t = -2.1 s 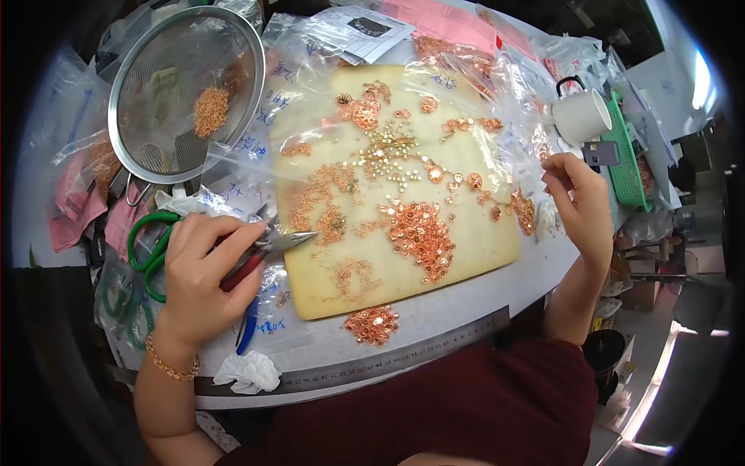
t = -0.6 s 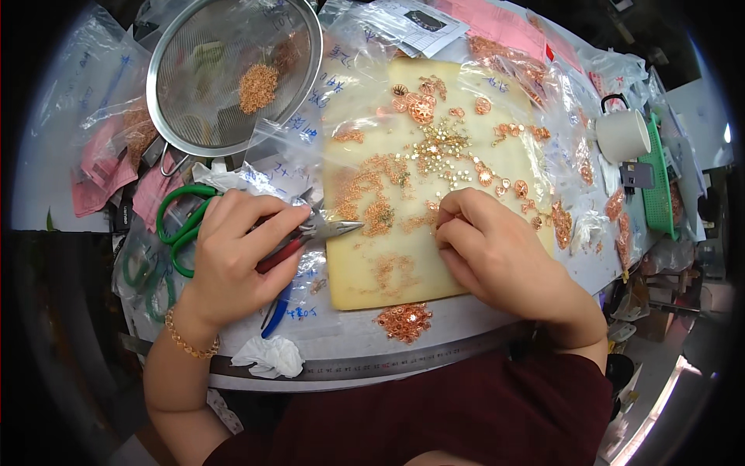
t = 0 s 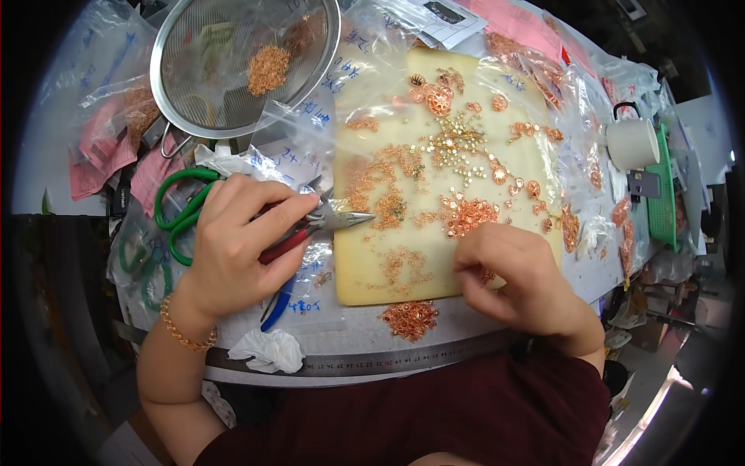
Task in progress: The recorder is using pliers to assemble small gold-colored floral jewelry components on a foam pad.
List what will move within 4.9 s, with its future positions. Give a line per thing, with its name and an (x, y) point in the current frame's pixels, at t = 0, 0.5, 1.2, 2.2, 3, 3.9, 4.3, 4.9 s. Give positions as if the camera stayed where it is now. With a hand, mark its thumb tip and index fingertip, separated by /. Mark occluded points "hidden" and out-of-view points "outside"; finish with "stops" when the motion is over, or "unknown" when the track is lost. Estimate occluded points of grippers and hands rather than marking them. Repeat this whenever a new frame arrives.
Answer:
red-handled needle-nose pliers: (314, 221) (358, 291) (360, 296) (352, 281) (355, 294) (368, 328) (372, 330) (367, 324)
left hand: (292, 237)/(309, 201) (324, 293)/(348, 253) (336, 311)/(360, 271) (325, 291)/(350, 251) (330, 302)/(358, 256) (331, 327)/(367, 301) (336, 330)/(372, 304) (337, 319)/(368, 294)
right hand: (464, 267)/(459, 261) (442, 292)/(428, 283) (442, 287)/(429, 280) (448, 281)/(439, 273) (441, 297)/(429, 287) (478, 237)/(469, 227) (464, 243)/(455, 235) (444, 279)/(432, 271)

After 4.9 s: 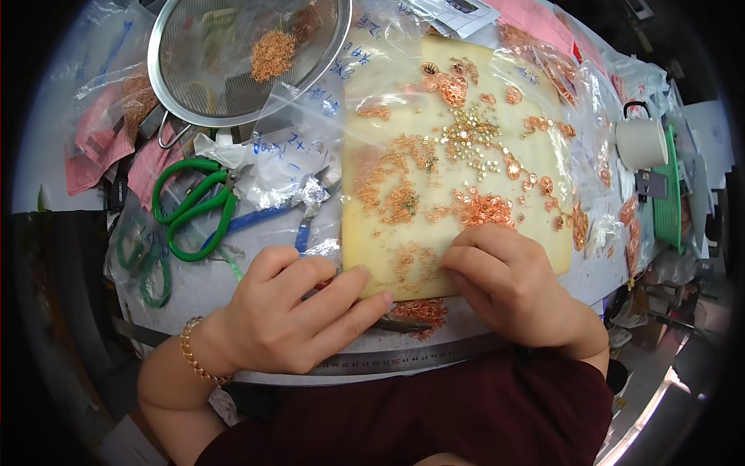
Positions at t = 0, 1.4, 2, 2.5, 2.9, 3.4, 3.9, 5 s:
red-handled needle-nose pliers: (375, 322) (373, 313) (369, 297) (365, 292) (364, 291) (368, 294) (367, 286) (365, 293)
left hand: (343, 317)/(376, 291) (342, 308)/(375, 282) (335, 303)/(368, 265) (333, 294)/(367, 255) (339, 303)/(370, 260) (342, 310)/(372, 265) (337, 296)/(368, 253) (339, 299)/(370, 256)
right hand: (454, 275)/(443, 267) (460, 266)/(454, 265) (460, 276)/(443, 271) (451, 293)/(437, 289) (451, 292)/(436, 286) (449, 287)/(438, 283) (455, 286)/(438, 275) (449, 288)/(438, 282)

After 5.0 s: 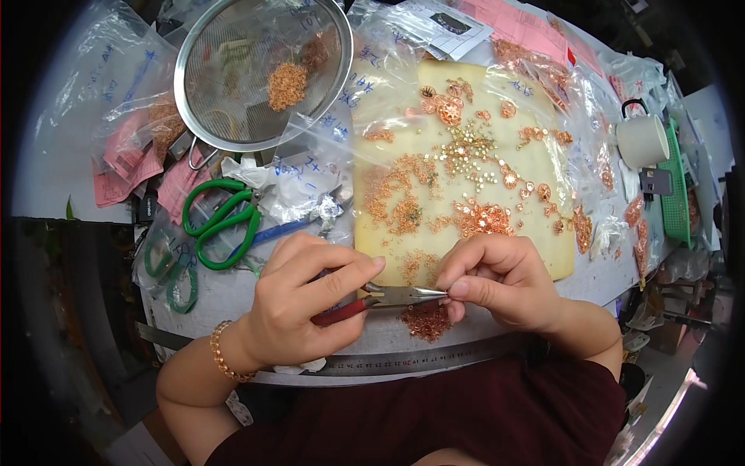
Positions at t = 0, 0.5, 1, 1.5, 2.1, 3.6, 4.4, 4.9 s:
red-handled needle-nose pliers: (376, 297) (376, 297) (378, 316) (380, 311) (381, 299) (379, 296) stops
left hand: (353, 303)/(379, 262) (353, 304)/(380, 260) (350, 321)/(382, 289) (351, 313)/(386, 284) (350, 310)/(382, 275) (350, 311)/(381, 271) (347, 298)/(374, 260) (348, 300)/(377, 259)
right hand: (451, 289)/(441, 285) (452, 290)/(441, 284) (485, 263)/(476, 253) (474, 258)/(473, 250) (458, 270)/(456, 265) (458, 263)/(454, 257) (457, 279)/(441, 271) (454, 291)/(441, 283)

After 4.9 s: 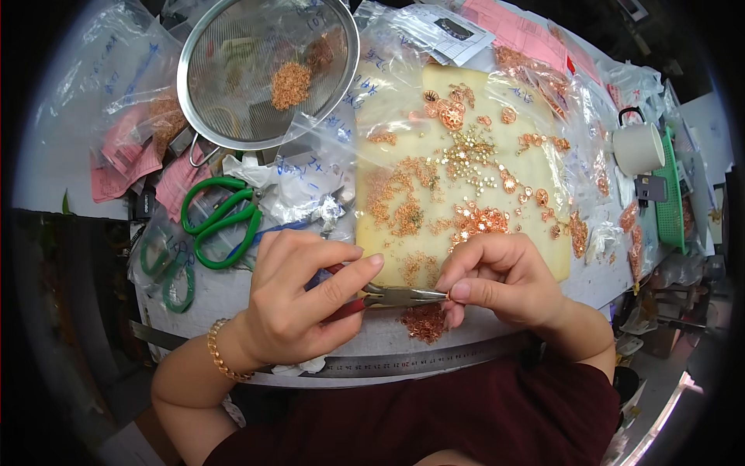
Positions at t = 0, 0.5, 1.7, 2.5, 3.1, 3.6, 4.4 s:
red-handled needle-nose pliers: (377, 296) (375, 300) (386, 318) (380, 301) (375, 302) stops
left hand: (347, 302)/(379, 260) (346, 313)/(372, 268) (353, 316)/(387, 294) (348, 304)/(380, 270) stops
right hand: (454, 293)/(442, 285) (444, 293)/(434, 291) (454, 267)/(451, 264) (460, 291)/(450, 287) (450, 298)/(442, 294) (445, 287)/(437, 284) (453, 286)/(444, 281)

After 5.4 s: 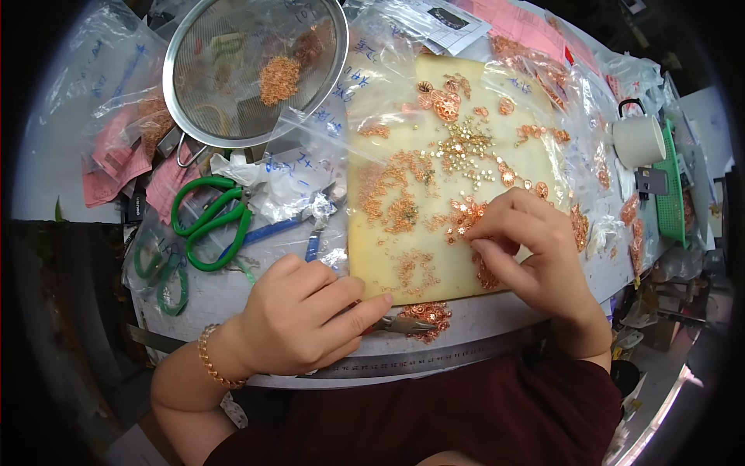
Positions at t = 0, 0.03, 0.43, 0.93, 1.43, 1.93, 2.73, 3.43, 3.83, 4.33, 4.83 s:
red-handled needle-nose pliers: (377, 323) (378, 324) (384, 327) (389, 321) (389, 319) (371, 295) (370, 295) (372, 297) (375, 307) (384, 321) (383, 316)
small rose-gold floral component: hidden hidden hidden hidden hidden (448, 289) (445, 288) (441, 288) (444, 305) hidden hidden
left hand: (351, 324)/(382, 295) (351, 326)/(383, 298) (353, 325)/(383, 299) (352, 320)/(383, 297) (353, 318)/(384, 296) (339, 304)/(368, 268) (345, 306)/(374, 267) (335, 312)/(363, 267) (346, 321)/(373, 282) (354, 321)/(383, 296) (349, 315)/(383, 287)
right hand: (479, 245)/(470, 234) (474, 245)/(466, 236) (464, 250)/(454, 241) (455, 273)/(450, 266) (448, 267)/(448, 264) (452, 289)/(446, 283) (448, 290)/(446, 285) (441, 279)/(438, 279) (475, 263)/(467, 251) (464, 238)/(458, 232) (465, 286)/(453, 279)

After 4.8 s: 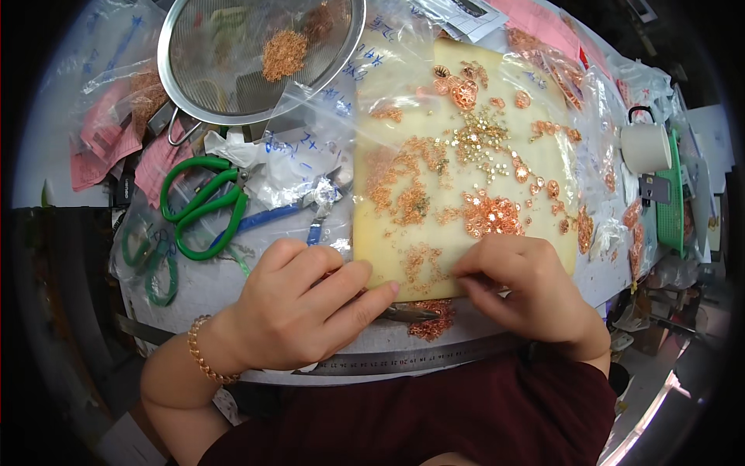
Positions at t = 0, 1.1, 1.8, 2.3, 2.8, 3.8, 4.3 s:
red-handled needle-nose pliers: (387, 312) (387, 310) (381, 301) (378, 299) (373, 287) (375, 292) (383, 313)
left hand: (350, 310)/(387, 282) (344, 309)/(385, 284) (349, 315)/(386, 273) (348, 311)/(385, 271) (345, 296)/(377, 257) (336, 305)/(371, 259) (349, 315)/(382, 286)
right hand: (471, 283)/(461, 276) (463, 277)/(454, 269) (454, 278)/(442, 269) (449, 271)/(441, 265) (459, 284)/(445, 273) (457, 284)/(446, 281) (494, 231)/(485, 219)

